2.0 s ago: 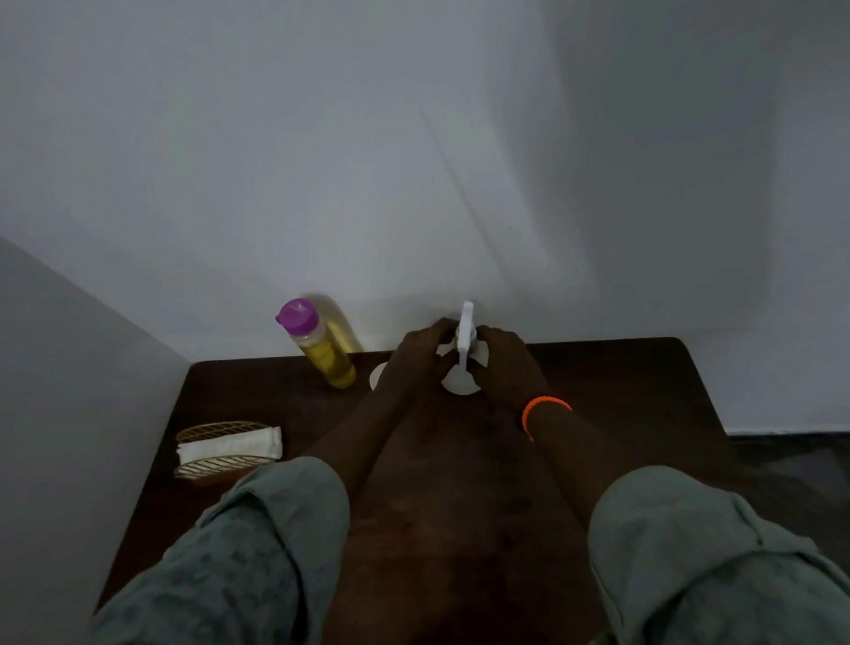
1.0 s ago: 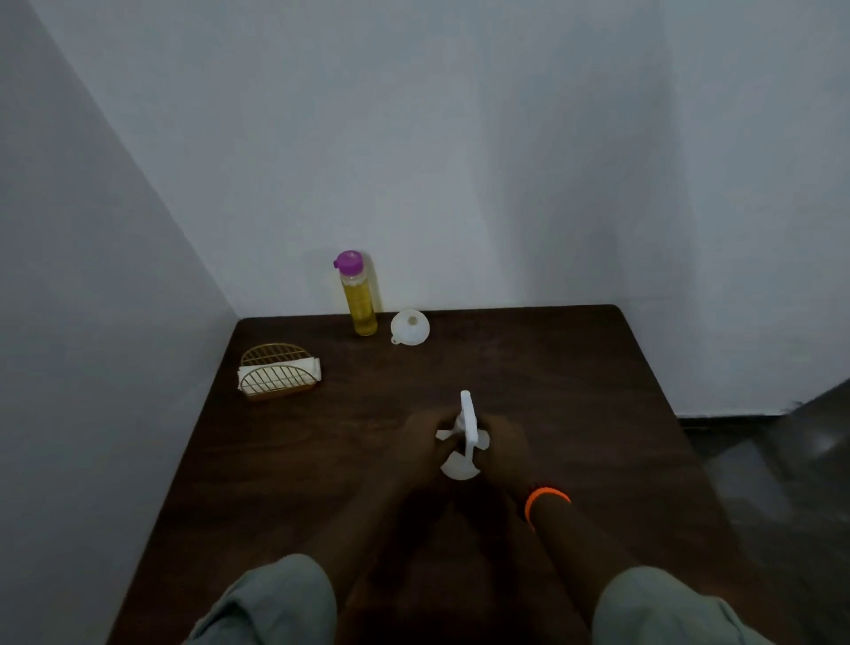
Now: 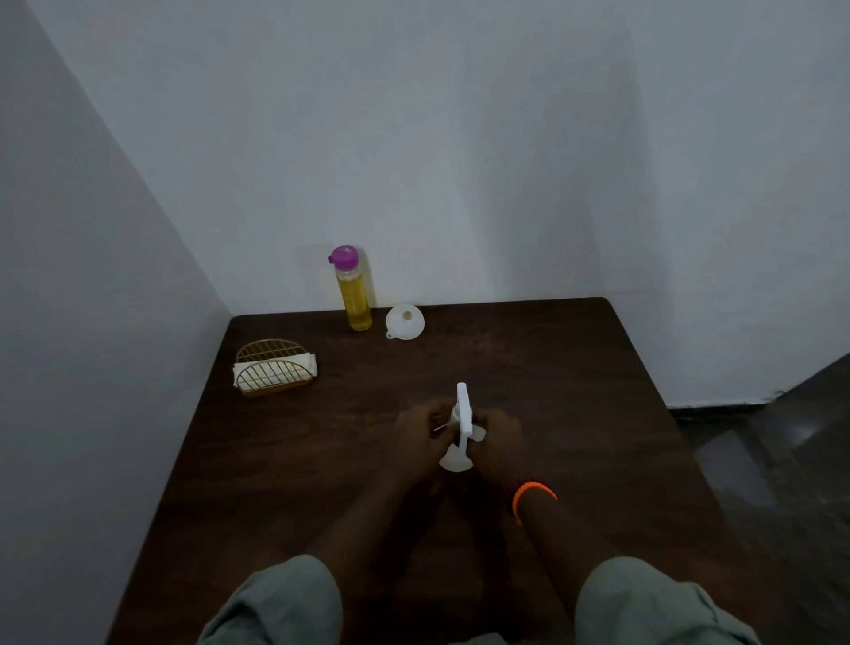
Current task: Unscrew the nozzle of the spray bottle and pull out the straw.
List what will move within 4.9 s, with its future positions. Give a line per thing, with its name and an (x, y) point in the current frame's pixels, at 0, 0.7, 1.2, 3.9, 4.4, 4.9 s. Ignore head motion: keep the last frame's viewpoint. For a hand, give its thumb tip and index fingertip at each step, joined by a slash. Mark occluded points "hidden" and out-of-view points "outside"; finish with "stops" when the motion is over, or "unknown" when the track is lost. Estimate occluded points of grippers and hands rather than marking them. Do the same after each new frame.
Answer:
translucent white spray bottle body: (458, 451) (458, 452) (457, 449) (461, 432) stops
white spray nozzle with straw: (464, 410) (462, 410) (466, 407) hidden (363, 525) (355, 537)
right hand: (458, 429)/(458, 430) (458, 433)/(458, 431) (462, 425)/(466, 420) (488, 459)/(485, 471) (483, 537)/(481, 528) (493, 538)/(489, 536)

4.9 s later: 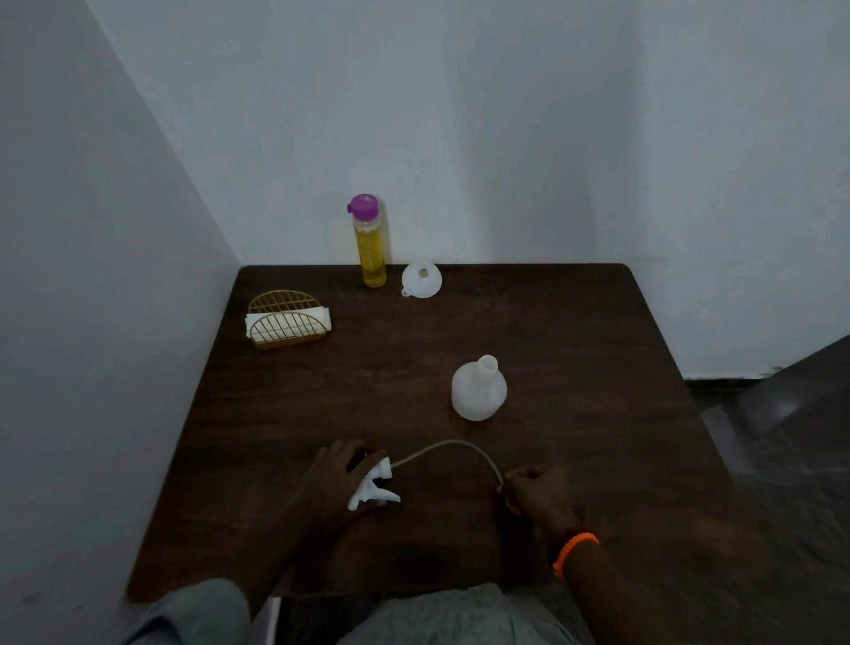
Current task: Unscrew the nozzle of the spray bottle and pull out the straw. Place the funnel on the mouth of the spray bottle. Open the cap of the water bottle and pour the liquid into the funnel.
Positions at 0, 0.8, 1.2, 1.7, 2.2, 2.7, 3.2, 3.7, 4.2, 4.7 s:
white plastic funnel: (421, 279) (421, 279) (421, 279) (422, 280) (461, 291) (497, 336) (492, 348) stops
left hand: (384, 481)/(375, 476) (391, 425)/(380, 396) (402, 307)/(395, 305) (408, 283)/(404, 274) (435, 289)/(435, 278) (467, 329)/(469, 318) (463, 341)/(466, 331) (465, 339)/(466, 337) (417, 301)/(413, 298) (362, 228)/(333, 212)
right hand: (509, 492)/(505, 491) (530, 416)/(535, 431) (475, 304)/(475, 305) (437, 273)/(438, 275) (488, 281)/(485, 283) (528, 330)/(529, 330) (523, 342)/(521, 345) (523, 322)/(524, 343) (490, 269)/(495, 287) (402, 275)/(409, 254)

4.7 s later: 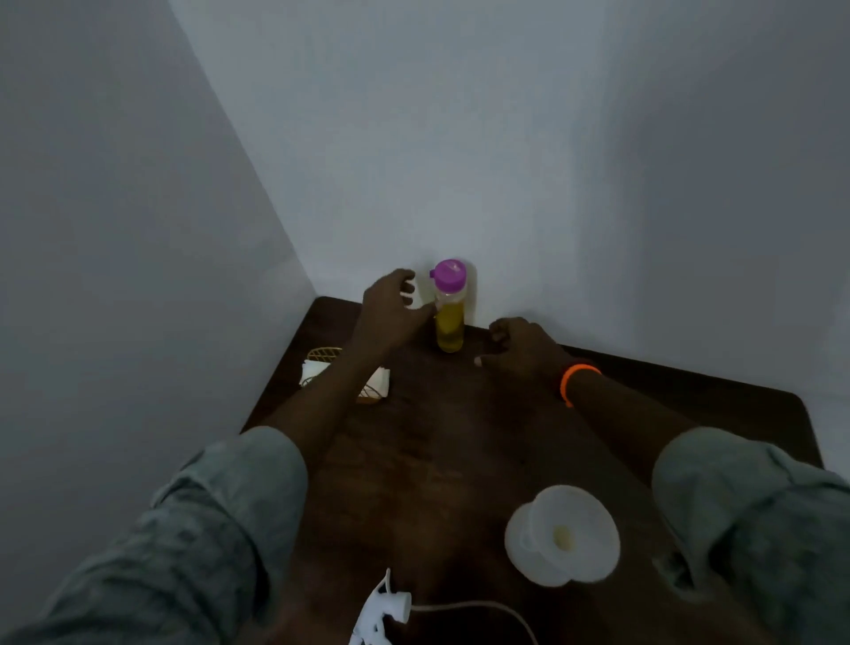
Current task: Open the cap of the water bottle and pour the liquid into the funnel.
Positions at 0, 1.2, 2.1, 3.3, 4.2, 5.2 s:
slim clear water bottle: (450, 319) (476, 369) (491, 401) (486, 420) (509, 409) (599, 398)
purple bottle cap: (449, 275) (484, 296) (505, 357) (499, 376) (407, 426) hidden
left hand: (440, 307)/(411, 277) (500, 321)/(492, 266) (503, 382)/(457, 316) (505, 393)/(470, 310) (431, 440)/(410, 392) (467, 492)/(465, 497)
right hand: (477, 365)/(493, 332) (458, 367)/(467, 332) (468, 399)/(488, 381) (454, 428)/(477, 391) (484, 433)/(504, 397) (579, 422)/(602, 384)

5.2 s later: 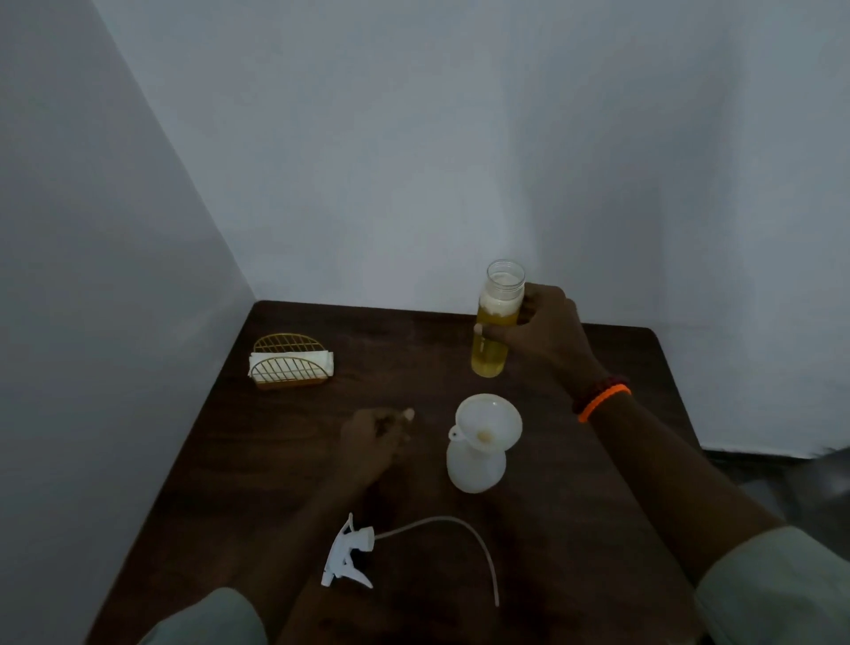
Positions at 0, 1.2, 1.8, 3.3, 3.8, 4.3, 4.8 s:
slim clear water bottle: (495, 321) (553, 388) (550, 386) (558, 375) (561, 373) (562, 371) (566, 368)
left hand: (409, 418)/(409, 426) (456, 420)/(465, 421) stops
right hand: (479, 330)/(493, 304) (542, 414)/(541, 357) (542, 416)/(530, 361) (549, 406)/(533, 350) (553, 404)/(538, 347) stops

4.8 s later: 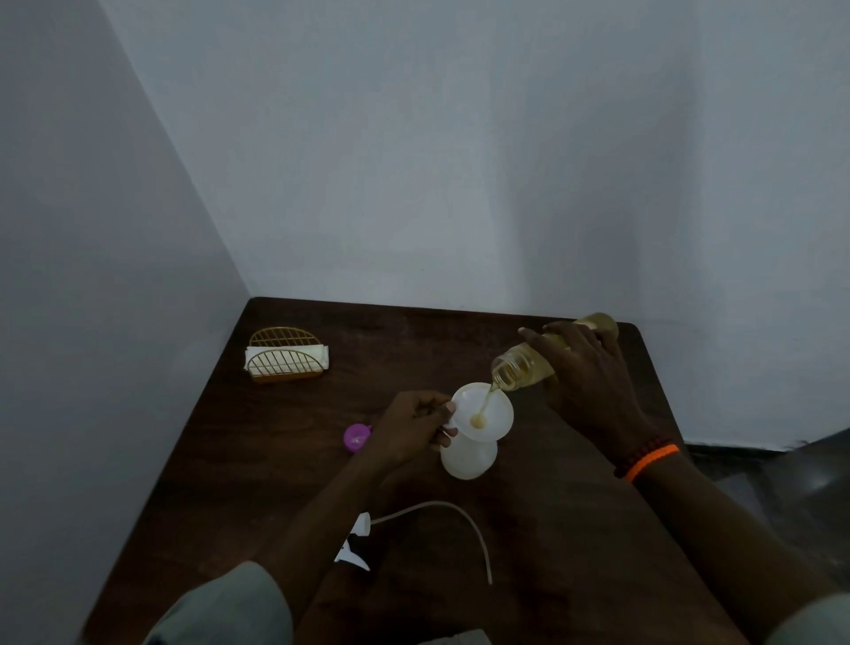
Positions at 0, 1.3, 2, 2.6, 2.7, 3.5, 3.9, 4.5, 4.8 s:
slim clear water bottle: (552, 354) (557, 348) (559, 345) (561, 344) (561, 344) (563, 343) stops
right hand: (545, 386)/(530, 330) (547, 376)/(534, 325) (547, 373)/(536, 324) (551, 370)/(537, 323) (551, 369)/(536, 323) stops

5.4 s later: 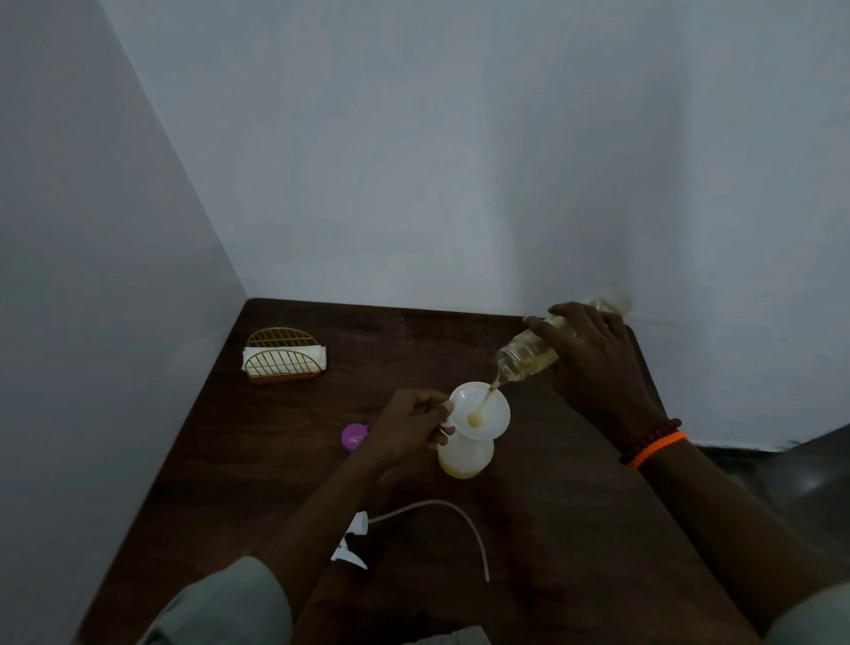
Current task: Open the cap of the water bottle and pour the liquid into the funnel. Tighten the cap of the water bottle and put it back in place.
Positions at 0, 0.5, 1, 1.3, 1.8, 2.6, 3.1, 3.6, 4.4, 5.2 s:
slim clear water bottle: (562, 336) (563, 335) (565, 332) (562, 337) (528, 369) (531, 378) (533, 383) (540, 377) (554, 384) (559, 380)
purple bottle cap: (353, 436) (353, 436) (353, 436) (353, 436) (353, 436) (359, 436) (361, 436) (495, 316) (576, 335) (592, 326)
left hand: (447, 404)/(455, 406) (447, 405)/(455, 406) (449, 404)/(456, 404) (449, 404)/(457, 404) (449, 401)/(455, 401) (380, 421)/(373, 413) (369, 447)/(356, 420) (497, 340)/(481, 304) (564, 360)/(568, 312) (581, 352)/(564, 302)
right hand: (554, 364)/(538, 320) (555, 364)/(538, 319) (552, 359)/(540, 314) (552, 365)/(538, 320) (523, 389)/(514, 344) (515, 396)/(520, 355) (517, 401)/(520, 367) (525, 393)/(531, 359) (536, 386)/(547, 360) (546, 378)/(553, 351)

